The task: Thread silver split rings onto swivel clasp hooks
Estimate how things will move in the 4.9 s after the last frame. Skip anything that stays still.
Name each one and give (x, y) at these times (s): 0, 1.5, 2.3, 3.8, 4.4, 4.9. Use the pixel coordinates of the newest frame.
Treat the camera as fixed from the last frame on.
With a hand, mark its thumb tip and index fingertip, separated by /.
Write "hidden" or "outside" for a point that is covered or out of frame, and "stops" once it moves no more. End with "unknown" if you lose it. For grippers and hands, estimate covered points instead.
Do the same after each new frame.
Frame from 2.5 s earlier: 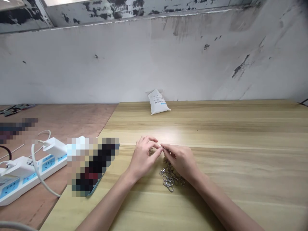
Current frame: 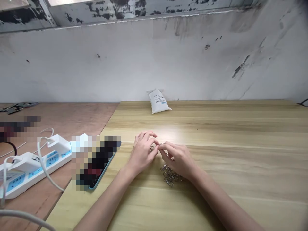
silver swivel clasp: (160, 146) (161, 147) (161, 146) (165, 142) (164, 144) (163, 145)
right hand: (162, 150)/(157, 152) (162, 148)/(161, 150) (160, 148)/(159, 149) (166, 142)/(165, 143) (166, 142)/(165, 143) (163, 148)/(160, 142)

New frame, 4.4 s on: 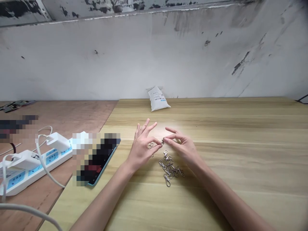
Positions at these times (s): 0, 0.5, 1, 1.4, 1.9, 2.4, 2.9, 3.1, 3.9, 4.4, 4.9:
silver swivel clasp: (166, 155) (166, 155) (166, 155) (166, 155) (166, 155) (165, 153) (160, 148) (161, 144) (161, 144) stops
silver split ring: hidden hidden hidden hidden hidden (154, 147) (157, 144) (158, 144) (159, 143) (160, 144) (162, 144)
left hand: (161, 144)/(160, 146) (161, 142)/(160, 144) (162, 142)/(161, 143) (161, 141)/(161, 140) (156, 143)/(156, 141) (153, 145)/(153, 146) (155, 143)/(156, 145) (156, 143)/(156, 145) (157, 144)/(158, 146) (160, 145)/(161, 146) (162, 146)/(162, 147)
right hand: (165, 139)/(164, 140) (162, 145)/(159, 139) (162, 144)/(156, 144) (163, 143)/(157, 141) (166, 141)/(164, 146) (170, 150)/(163, 150) (162, 148)/(162, 151) (163, 144)/(161, 147) (164, 143)/(162, 146) (161, 146)/(159, 149) (163, 144)/(161, 147)

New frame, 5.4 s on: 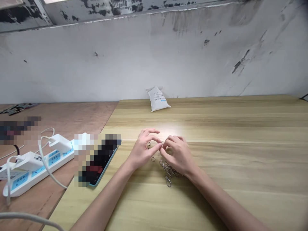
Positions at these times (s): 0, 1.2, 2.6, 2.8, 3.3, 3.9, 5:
left hand: (161, 144)/(162, 146) (160, 142)/(160, 139) (158, 146)/(159, 146) (161, 145)/(163, 145) (158, 144)/(160, 149) (156, 141)/(157, 142) (148, 141)/(149, 144)
right hand: (161, 147)/(164, 151) (161, 145)/(159, 149) (162, 145)/(163, 154) (166, 143)/(166, 153) (163, 147)/(165, 158) (165, 145)/(162, 154) (162, 162)/(167, 164)

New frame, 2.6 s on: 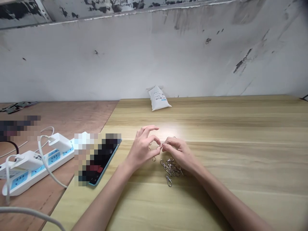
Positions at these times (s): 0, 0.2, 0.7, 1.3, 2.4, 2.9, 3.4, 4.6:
silver swivel clasp: (162, 146) (164, 145) (163, 146) (163, 142) (168, 143) stops
silver swivel clasp: hidden hidden hidden (163, 163) (162, 163) (160, 163) (159, 164) (170, 135)
left hand: (159, 145)/(160, 146) (162, 144)/(164, 145) (159, 143)/(160, 148) (156, 140)/(157, 142) (149, 140)/(149, 143) stops
right hand: (162, 144)/(164, 153) (166, 142)/(167, 153) (163, 147)/(166, 157) (166, 145)/(163, 154) (163, 162)/(168, 163) (165, 163)/(164, 164) (164, 162)/(164, 164) (171, 137)/(168, 134)

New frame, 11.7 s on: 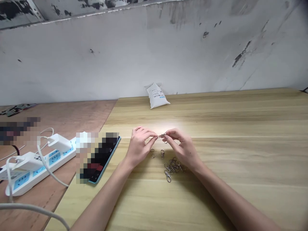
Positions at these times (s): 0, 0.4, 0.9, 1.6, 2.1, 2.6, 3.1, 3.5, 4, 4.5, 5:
silver swivel clasp: (163, 135) (163, 136) (161, 136) (161, 137) (162, 138) (159, 138) (162, 142) (167, 135) (162, 130) stops
silver split ring: (159, 136) (159, 137) (158, 137) (160, 135) (161, 137) (158, 135) (158, 141) (163, 134) (160, 128) stops
silver swivel clasp: (163, 153) (163, 153) (163, 153) (163, 153) (163, 153) (163, 153) (163, 153) (163, 153) (162, 154) (160, 149) (160, 145)
silver split ring: hidden hidden hidden hidden hidden (152, 150) (152, 150) (152, 150) (154, 150) (155, 144) (153, 139)
left hand: (158, 137)/(159, 139) (157, 138)/(159, 140) (157, 137)/(158, 140) (158, 135)/(158, 139) (163, 139)/(160, 139) (158, 136)/(156, 137) (156, 140)/(157, 142) (155, 139)/(156, 141) (155, 149)/(154, 151) (155, 144)/(155, 145) (152, 139)/(155, 141)
right hand: (165, 136)/(164, 137) (164, 138)/(161, 140) (165, 139)/(160, 138) (163, 141)/(162, 144) (162, 144)/(162, 150) (161, 140)/(160, 148) (164, 142)/(167, 152) (169, 135)/(171, 143) (168, 153)/(162, 153) (163, 146)/(162, 150) (164, 146)/(163, 148)

